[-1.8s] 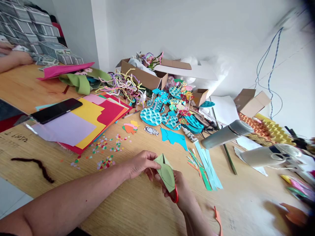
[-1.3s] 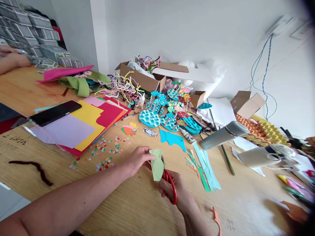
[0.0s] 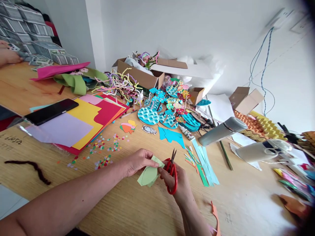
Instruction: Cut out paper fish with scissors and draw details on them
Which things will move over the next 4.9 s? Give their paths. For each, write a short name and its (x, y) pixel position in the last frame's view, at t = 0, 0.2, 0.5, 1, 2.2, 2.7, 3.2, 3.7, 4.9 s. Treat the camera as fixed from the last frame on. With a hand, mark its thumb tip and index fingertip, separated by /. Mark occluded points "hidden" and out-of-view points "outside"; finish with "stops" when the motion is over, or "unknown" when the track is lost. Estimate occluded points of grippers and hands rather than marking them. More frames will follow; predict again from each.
light green paper fish cutout: (150, 172) (149, 166) (147, 162) (146, 166) (143, 169) stops
red-handled scissors: (171, 171) (179, 171) (170, 181) (169, 180) stops
left hand: (162, 166)/(159, 166) (160, 161)/(156, 161) (159, 156)/(156, 157) (158, 160)/(156, 161) (159, 166)/(154, 167) stops
right hand: (157, 166)/(159, 169) (168, 162)/(163, 171) (163, 171)/(160, 189) (162, 170)/(159, 189) (160, 175)/(158, 191) stops

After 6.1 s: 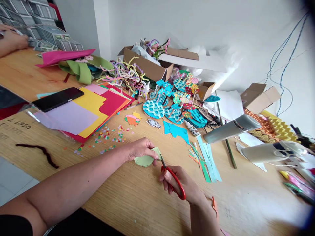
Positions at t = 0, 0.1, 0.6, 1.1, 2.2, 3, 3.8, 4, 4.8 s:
light green paper fish cutout: (147, 159) (147, 159) (146, 159) (147, 158) (163, 142) (154, 143) stops
red-handled scissors: (169, 175) (169, 175) (170, 174) (170, 174) (177, 167) (167, 169) stops
left hand: (160, 159)/(159, 161) (160, 159)/(158, 161) (160, 159)/(158, 162) (160, 158)/(159, 160) (157, 138)/(164, 147) (164, 151)/(161, 154) stops
right hand: (163, 171)/(162, 183) (163, 171)/(162, 183) (163, 170)/(163, 184) (163, 171)/(164, 184) (175, 157)/(165, 171) (159, 158)/(156, 171) stops

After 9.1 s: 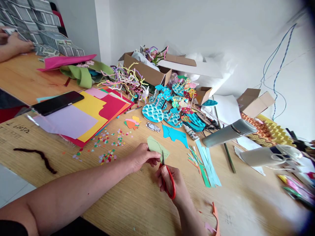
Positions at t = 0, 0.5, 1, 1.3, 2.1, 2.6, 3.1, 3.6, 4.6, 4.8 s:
light green paper fish cutout: (157, 147) (157, 147) (160, 157) (158, 162) (157, 164) stops
left hand: (163, 155)/(161, 157) (159, 145)/(155, 144) (163, 157)/(162, 151) (165, 155)/(163, 157) (164, 158)/(161, 160) stops
right hand: (160, 165)/(156, 180) (160, 164)/(156, 179) (170, 162)/(159, 175) (166, 162)/(156, 176) (165, 164)/(158, 185) (165, 165)/(158, 181) stops

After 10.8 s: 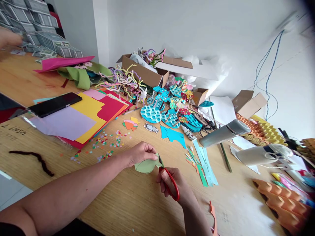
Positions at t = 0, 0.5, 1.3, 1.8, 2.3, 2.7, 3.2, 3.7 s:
light green paper fish cutout: (147, 165) (146, 165) (157, 149) (154, 152) (152, 145) (153, 144) (154, 143) (156, 142)
red-handled scissors: (166, 176) (167, 177) (172, 172) (167, 172) (166, 172) (164, 174) stops
left hand: (160, 159)/(157, 160) (160, 160)/(156, 160) (156, 151)/(154, 151) (159, 146)/(158, 145) (157, 152)/(157, 145) (157, 148)/(156, 148) (158, 152)/(157, 150) (159, 154)/(157, 149)
right hand: (159, 170)/(158, 184) (160, 172)/(159, 186) (167, 165)/(162, 178) (161, 165)/(157, 178) (161, 165)/(158, 179) (158, 167)/(156, 182) (157, 165)/(154, 182) (157, 166)/(153, 182)

